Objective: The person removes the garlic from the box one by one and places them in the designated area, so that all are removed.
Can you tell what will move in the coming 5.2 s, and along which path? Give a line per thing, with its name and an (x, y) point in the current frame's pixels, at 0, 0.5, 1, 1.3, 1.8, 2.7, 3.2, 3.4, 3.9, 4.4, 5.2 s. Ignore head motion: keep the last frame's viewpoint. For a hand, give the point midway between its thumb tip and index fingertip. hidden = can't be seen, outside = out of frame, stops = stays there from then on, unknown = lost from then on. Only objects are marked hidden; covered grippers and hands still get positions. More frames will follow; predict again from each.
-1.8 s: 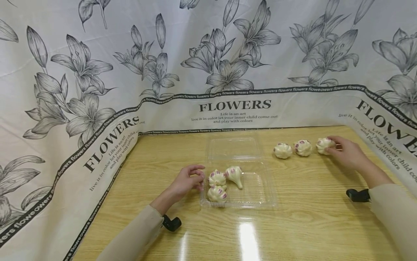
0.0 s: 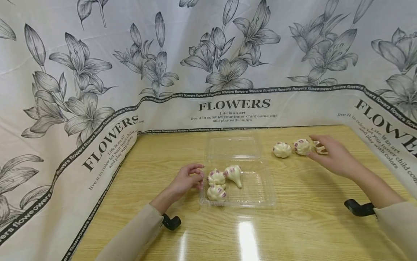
purple-streaked white garlic bulb: (233, 173) (233, 173) (233, 173) (233, 173) (233, 173) (240, 178) (245, 179) (246, 181) (241, 181) (241, 180) (261, 166)
right hand: (313, 144) (285, 155) (263, 166) (251, 171) (242, 171) (243, 178) (246, 178) (248, 180) (247, 181) (247, 178) (266, 166)

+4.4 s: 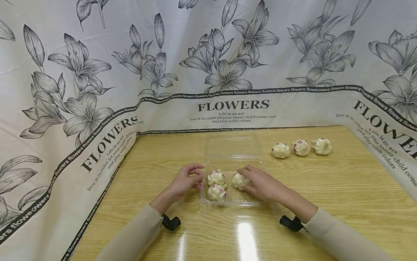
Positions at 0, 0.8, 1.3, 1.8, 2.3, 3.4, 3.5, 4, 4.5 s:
purple-streaked white garlic bulb: (240, 181) (260, 167) (276, 166) (287, 169) (289, 169) stops
right hand: (246, 178) (265, 166) (281, 166) (291, 167) (292, 168) (288, 167) (282, 168) (260, 177) (236, 179)

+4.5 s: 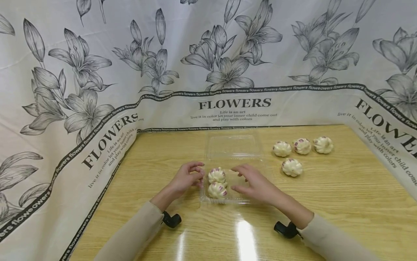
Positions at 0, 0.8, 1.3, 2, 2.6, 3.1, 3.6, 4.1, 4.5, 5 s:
purple-streaked white garlic bulb: (217, 176) (216, 176) (222, 174) (225, 174) (234, 175) (250, 167) (276, 159) (303, 155) (315, 158) (316, 164)
right hand: (237, 177) (223, 174) (232, 173) (230, 174) (239, 173) (256, 166) (281, 157) (308, 154) (318, 156) (320, 161)

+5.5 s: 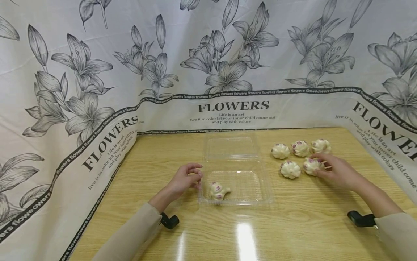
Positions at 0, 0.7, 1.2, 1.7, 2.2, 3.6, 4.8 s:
purple-streaked white garlic bulb: (218, 191) (218, 191) (218, 191) (218, 191) (218, 191) (217, 189) (231, 180)
right hand: (316, 164) (318, 160) (293, 162) (267, 175) (254, 179) (220, 187) (236, 177)

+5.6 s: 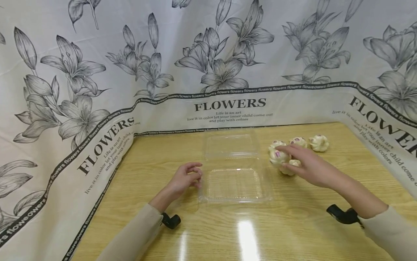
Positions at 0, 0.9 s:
purple-streaked white garlic bulb: (280, 156) (334, 157)
right hand: (285, 157) (338, 155)

